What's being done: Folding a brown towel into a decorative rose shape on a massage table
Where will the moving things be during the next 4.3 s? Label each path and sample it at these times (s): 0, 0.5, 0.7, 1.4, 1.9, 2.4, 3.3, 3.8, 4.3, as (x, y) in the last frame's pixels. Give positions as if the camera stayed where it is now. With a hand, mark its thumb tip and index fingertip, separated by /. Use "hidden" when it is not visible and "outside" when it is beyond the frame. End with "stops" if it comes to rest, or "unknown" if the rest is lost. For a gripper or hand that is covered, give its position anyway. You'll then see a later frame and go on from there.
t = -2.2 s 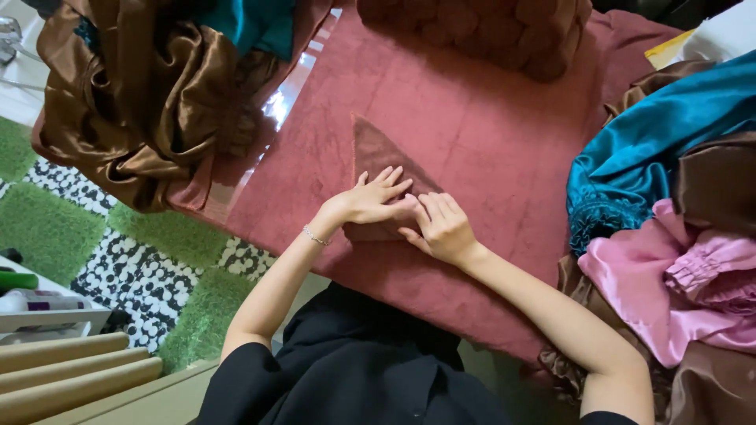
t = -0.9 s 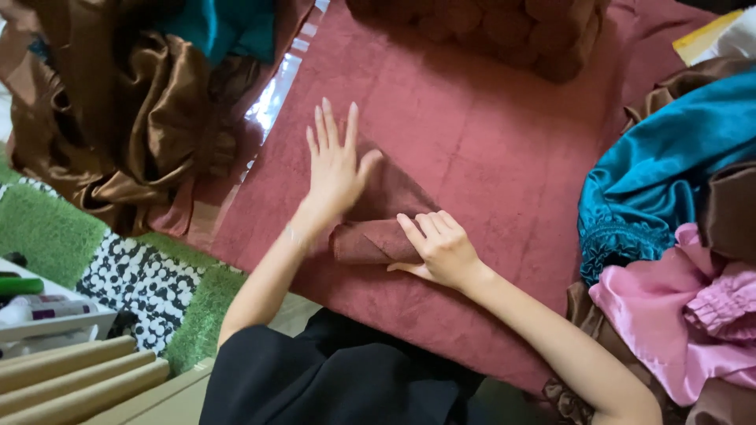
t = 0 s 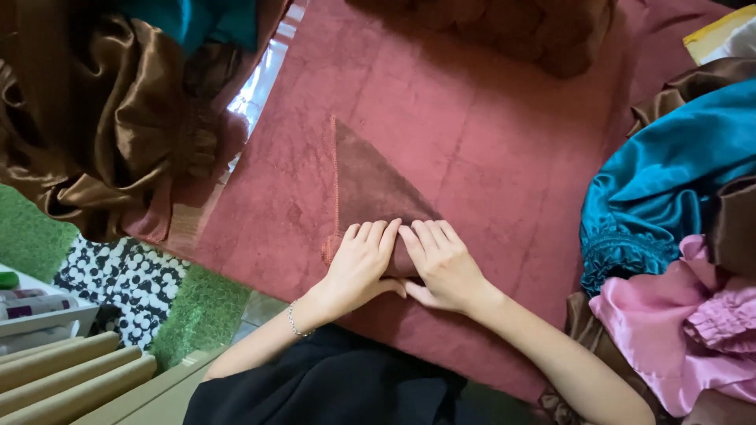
brown towel: (396, 246) (384, 250) (382, 251) (390, 262) (386, 264) (383, 257) (390, 249) (393, 243) (390, 239)
left hand: (400, 296)/(399, 221) (370, 226)/(375, 198) (372, 237)/(375, 199) (356, 211)/(378, 195) (373, 248)/(383, 221) (377, 302)/(365, 249) (382, 293)/(385, 235) (384, 281)/(382, 231) (380, 281)/(379, 231)
right hand: (407, 281)/(401, 228) (394, 283)/(392, 233) (386, 293)/(385, 235) (384, 302)/(387, 260) (377, 303)/(389, 253) (390, 296)/(382, 240) (403, 282)/(393, 229) (375, 297)/(396, 236) (363, 296)/(393, 229)

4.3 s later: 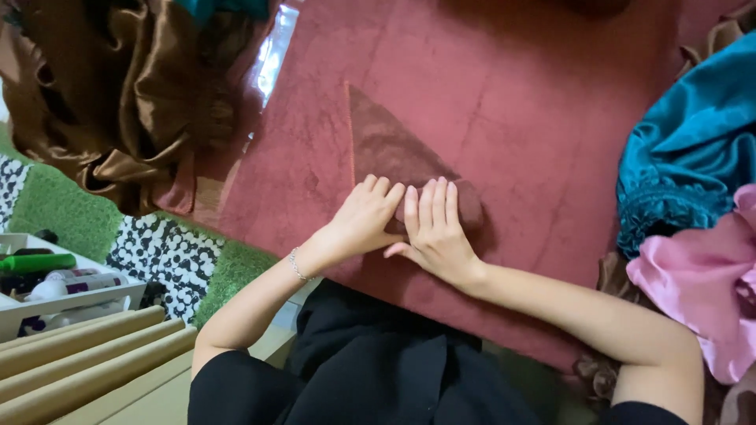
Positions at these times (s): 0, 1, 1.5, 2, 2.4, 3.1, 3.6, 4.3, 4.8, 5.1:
brown towel: (409, 201) (409, 192) (403, 184) (403, 171) (403, 175) (401, 163) (402, 145) (406, 124) (409, 102) (407, 91)
left hand: (400, 245)/(398, 195) (400, 228)/(394, 179) (411, 205)/(389, 166) (399, 214)/(387, 148) (349, 251)/(365, 189) (396, 202)/(388, 149) (404, 199)/(387, 123) (406, 166)/(393, 99) (404, 123)/(390, 101) (407, 138)/(388, 69)
right hand: (382, 257)/(411, 188) (384, 230)/(415, 174) (385, 193)/(417, 172) (387, 184)/(403, 148) (390, 179)/(405, 149) (392, 182)/(390, 134) (398, 137)/(409, 133) (400, 114)/(409, 110) (391, 99)/(401, 78) (399, 78)/(414, 84)

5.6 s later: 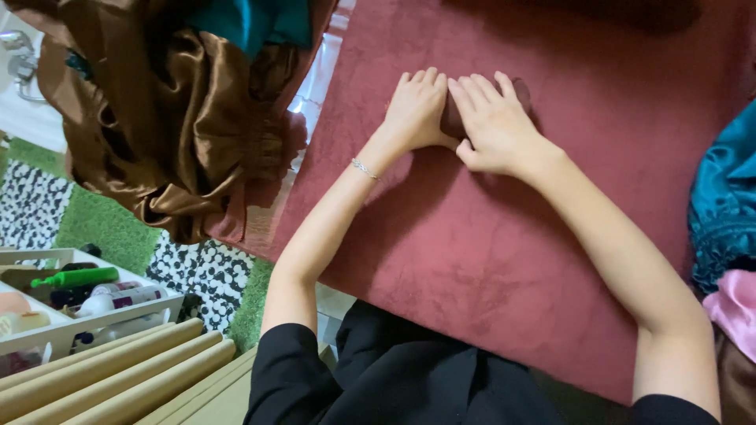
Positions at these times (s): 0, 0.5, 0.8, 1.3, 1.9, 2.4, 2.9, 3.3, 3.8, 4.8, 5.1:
brown towel: (456, 111) (450, 104) (480, 133) (501, 176) (499, 209) (516, 235) (500, 236) (497, 246) (505, 241) (494, 237) (494, 235)
left hand: (457, 145)/(440, 96) (438, 140)/(387, 53) (444, 153)/(423, 71) (504, 177)/(497, 126) (503, 201)/(508, 157) (535, 240)/(523, 152) (528, 181)/(526, 149) (523, 179)/(523, 166) (510, 182)/(507, 167) (502, 182)/(500, 163) (498, 179)/(498, 161)
right hand: (464, 139)/(453, 84) (456, 125)/(449, 83) (484, 175)/(482, 136) (507, 202)/(516, 188) (605, 170)/(606, 163) (551, 199)/(554, 178) (537, 173)/(532, 148) (521, 184)/(511, 163) (526, 175)/(516, 162) (514, 181)/(505, 173) (517, 172)/(507, 161)

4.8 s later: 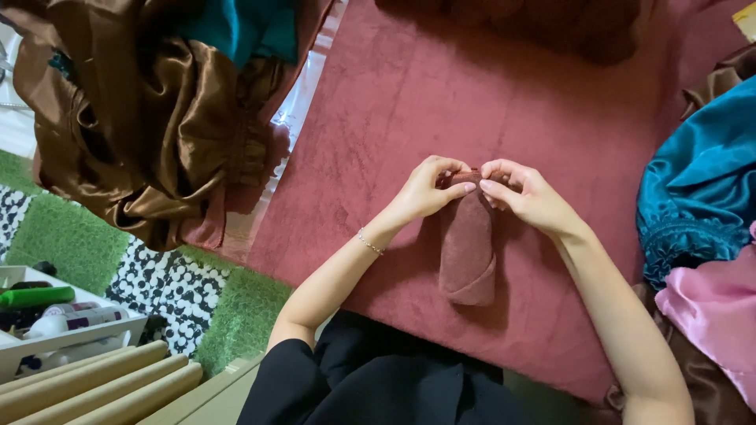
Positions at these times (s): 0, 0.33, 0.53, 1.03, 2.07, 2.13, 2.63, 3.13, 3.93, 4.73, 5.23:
brown towel: (468, 238) (468, 237) (469, 237) (492, 213) (548, 166) (548, 166) (551, 165) (547, 167) (553, 158) (546, 156) (541, 148)
left hand: (475, 187)/(472, 170) (471, 184)/(470, 169) (471, 185)/(471, 169) (485, 185)/(494, 172) (532, 174)/(539, 166) (531, 177)/(540, 170) (531, 174)/(548, 164) (526, 174)/(539, 175) (531, 167)/(543, 158) (534, 171)/(526, 163) (516, 149)/(523, 151)
right hand: (485, 185)/(477, 178) (488, 177)/(478, 168) (481, 176)/(477, 166) (499, 180)/(500, 169) (547, 190)/(555, 178) (550, 188)/(554, 180) (550, 195)/(554, 170) (552, 186)/(549, 176) (554, 177)/(557, 162) (546, 170)/(546, 165) (544, 169)/(547, 149)

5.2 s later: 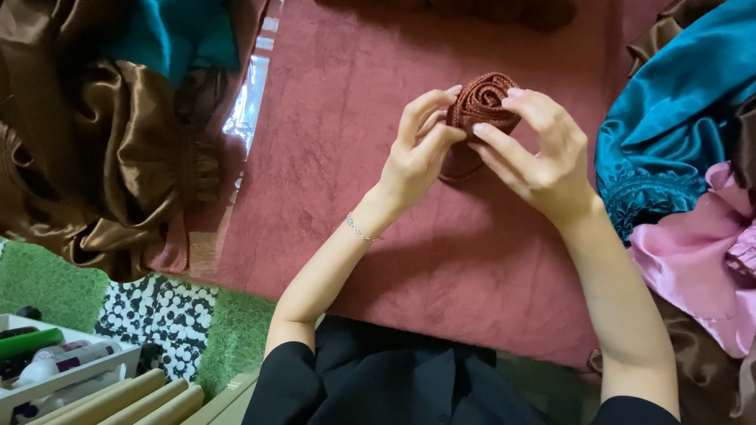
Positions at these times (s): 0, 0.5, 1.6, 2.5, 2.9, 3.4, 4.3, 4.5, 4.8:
left hand: (456, 129)/(463, 130) (459, 140)/(467, 140) (470, 136)/(472, 134) (465, 127)/(471, 116) (460, 128)/(465, 118) (454, 121)/(462, 116) (450, 130)/(471, 135) (447, 133)/(470, 141) (446, 139)/(470, 144)
right hand: (480, 146)/(479, 125) (472, 142)/(488, 128) (478, 143)/(490, 134) (483, 144)/(491, 137) (487, 145)/(488, 133) (487, 147)/(489, 136) (483, 142)/(480, 131) (482, 148)/(480, 131) (481, 140)/(488, 143)

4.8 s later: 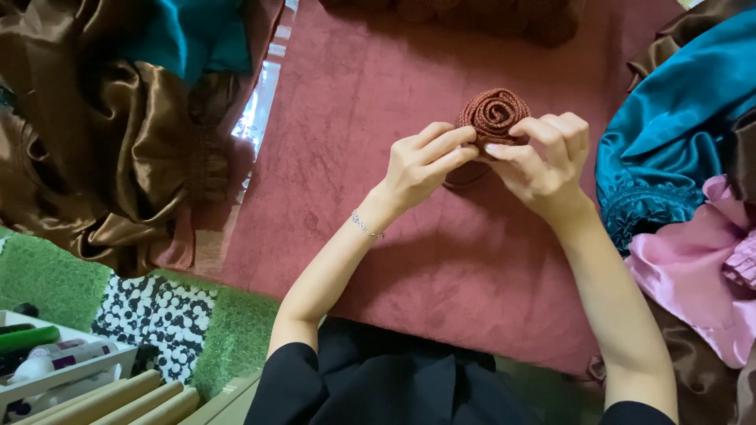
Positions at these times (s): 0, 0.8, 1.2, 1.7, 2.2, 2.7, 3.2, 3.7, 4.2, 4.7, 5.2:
brown towel: (484, 137) (480, 134) (481, 132) (477, 141) (471, 146) (478, 146) (480, 154) (466, 162) stops
left hand: (453, 144)/(476, 150) (450, 137)/(477, 141) (456, 137)/(470, 139) (456, 141)/(474, 140) (468, 140)/(467, 135) (457, 140)/(470, 138) (466, 132)/(475, 139) (452, 170)/(512, 94) (452, 165)/(478, 135) (440, 165)/(472, 139) (438, 170)/(478, 140)
right hand: (486, 145)/(493, 148) (481, 141)/(489, 133) (483, 144)/(486, 131) (486, 145)/(489, 139) (484, 147)/(486, 144) (491, 151)/(487, 150) (486, 159)/(487, 168) (475, 174)/(477, 169) (476, 180)/(469, 174) (473, 185)/(463, 182) (468, 190)/(461, 186)

